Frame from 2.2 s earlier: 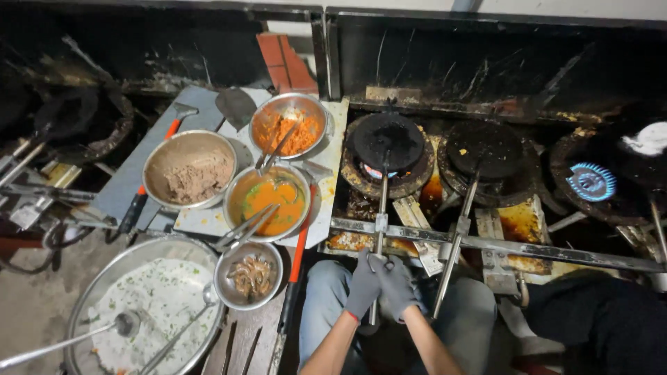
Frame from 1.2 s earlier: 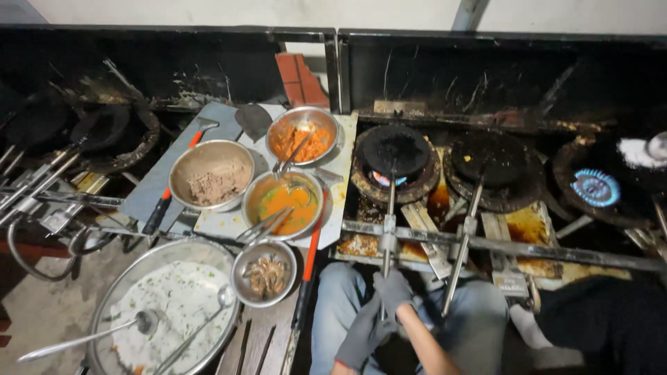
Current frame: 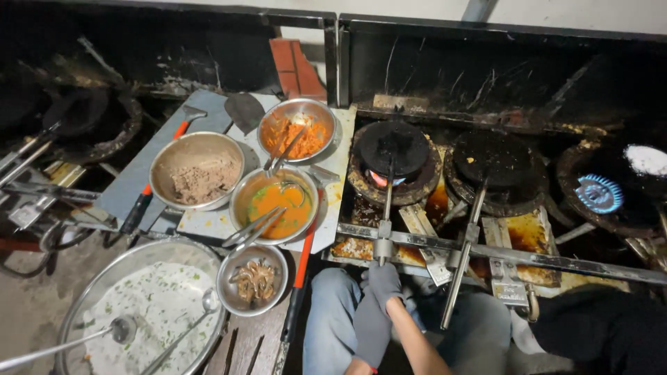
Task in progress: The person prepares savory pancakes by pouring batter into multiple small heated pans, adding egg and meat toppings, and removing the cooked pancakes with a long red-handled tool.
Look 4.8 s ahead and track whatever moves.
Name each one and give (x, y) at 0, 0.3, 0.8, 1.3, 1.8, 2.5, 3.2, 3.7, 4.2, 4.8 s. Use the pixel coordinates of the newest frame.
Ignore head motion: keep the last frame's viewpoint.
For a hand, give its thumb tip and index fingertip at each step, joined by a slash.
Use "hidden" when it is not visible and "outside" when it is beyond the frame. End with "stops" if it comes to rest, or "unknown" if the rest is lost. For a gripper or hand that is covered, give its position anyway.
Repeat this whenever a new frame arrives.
right hand: (373, 261)/(365, 274) (372, 261)/(369, 271) (369, 253)/(379, 264) (372, 259)/(370, 274) stops

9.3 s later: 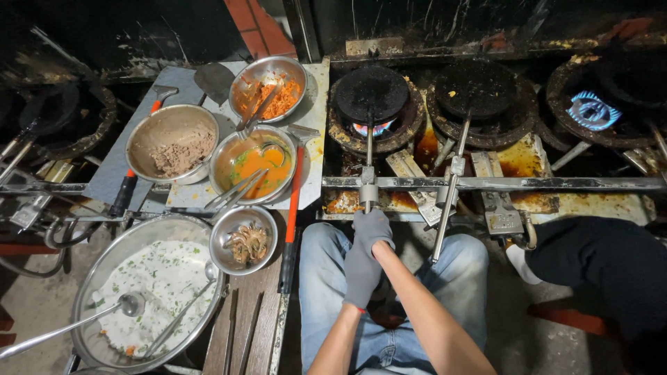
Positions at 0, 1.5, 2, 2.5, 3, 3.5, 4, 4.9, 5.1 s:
black long-handled pancake press lid: (371, 97) (371, 96) (371, 97) (372, 97) (372, 97) (370, 96) (365, 98) (361, 94) (357, 90)
left hand: (380, 245)/(367, 228) (379, 246)/(368, 230) (379, 246)/(368, 231) (380, 246)/(367, 232) (379, 246)/(368, 230) (379, 245)/(369, 232) (376, 241)/(373, 247) (344, 253)/(334, 237) (299, 252)/(275, 242)
right hand: (358, 211)/(357, 223) (358, 211)/(358, 224) (358, 211)/(358, 223) (359, 211)/(359, 223) (359, 212)/(359, 223) (355, 205)/(368, 214) (356, 197)/(358, 213) (355, 190)/(375, 187) (347, 250)/(353, 244)

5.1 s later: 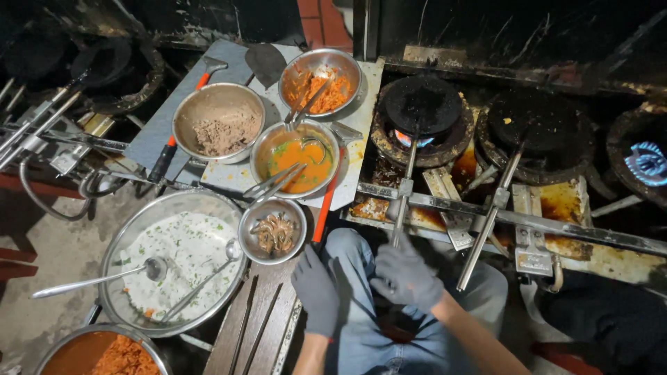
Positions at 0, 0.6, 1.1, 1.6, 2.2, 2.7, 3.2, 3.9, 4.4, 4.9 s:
black long-handled pancake press lid: (422, 107) (443, 72) (450, 59) (453, 54) (441, 55) (447, 61) (449, 56) (454, 54) (446, 55) (421, 57)
long red-handled spatula: (323, 214) (371, 201) (376, 158) (399, 139) (404, 132) (399, 173) (388, 175) (397, 156) (387, 169) (324, 183)
savory pancake: hidden (432, 101) (432, 101) (441, 94) (426, 97) (421, 108) (403, 114) (419, 107) stops
left hand: (329, 259)/(307, 244) (359, 253)/(356, 233) (361, 190)/(364, 177) (389, 161)/(389, 158) (398, 154)/(397, 153) (380, 205)/(388, 212) (384, 216)/(374, 201) (384, 195)/(379, 178) (372, 211)/(366, 193) (319, 221)/(309, 204)
right hand: (380, 268)/(386, 263) (458, 103)/(458, 120) (492, 17)/(494, 35) (488, 9)/(492, 27) (478, 8)/(486, 30) outside/(498, 19) outside/(520, 13) outside/(514, 17) outside/(499, 17) (480, 1)/(493, 43)

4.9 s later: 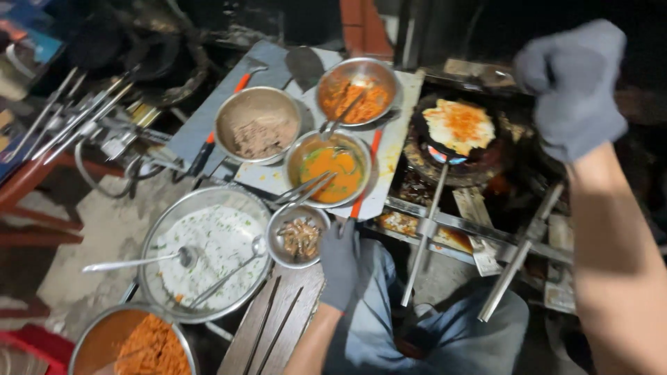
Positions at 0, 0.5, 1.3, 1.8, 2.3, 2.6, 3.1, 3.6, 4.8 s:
black long-handled pancake press lid: (479, 87) (474, 98) (454, 95) (456, 102) (465, 102) (479, 101) (480, 104) (475, 104) (527, 51)
small metal pâté spoon: hidden hidden (260, 134) (278, 135) (262, 139) (259, 142) (269, 139) (267, 141) (453, 112)
left hand: (350, 232)/(343, 214) (279, 146)/(275, 146) (248, 138)/(251, 132) (265, 139)/(268, 139) (246, 149)/(253, 145) (241, 147)/(248, 144) (258, 140)/(261, 140) (254, 150)/(257, 145) (434, 130)/(436, 123)
right hand: (554, 39)/(561, 79) (508, 102)/(518, 132) (473, 129)/(497, 156) (493, 140)/(500, 161) (499, 137)/(510, 157) (523, 128)/(526, 151) (513, 136)/(526, 155) (497, 144)/(518, 156) outside/(566, 24)

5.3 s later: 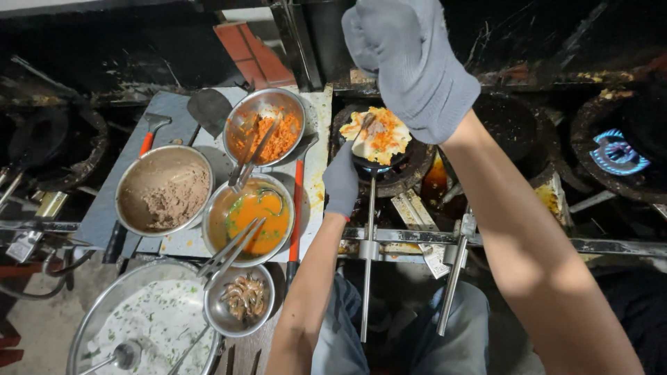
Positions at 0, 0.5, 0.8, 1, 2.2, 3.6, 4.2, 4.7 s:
black long-handled pancake press lid: (365, 91) (369, 92) (350, 100) (337, 119) (377, 103) (358, 164) hidden hidden
savory pancake: (376, 134) (376, 134) (376, 134) (376, 134) (376, 134) (235, 253) outside outside
small metal pâté spoon: (361, 129) (371, 139) (288, 150) (170, 189) hidden hidden hidden hidden
long metal serving tongs: hidden hidden hidden hidden (329, 245) outside outside outside
left hand: (347, 161)/(350, 143) (360, 157)/(359, 149) (275, 183)/(277, 176) (174, 219)/(176, 212) (330, 278)/(335, 263) outside/(194, 363) outside outside
right hand: (372, 35)/(368, 59) (376, 9)/(395, 71) (369, 58)/(399, 103) (361, 150)/(386, 169) (406, 78)/(415, 87) (358, 331)/(360, 325) outside outside

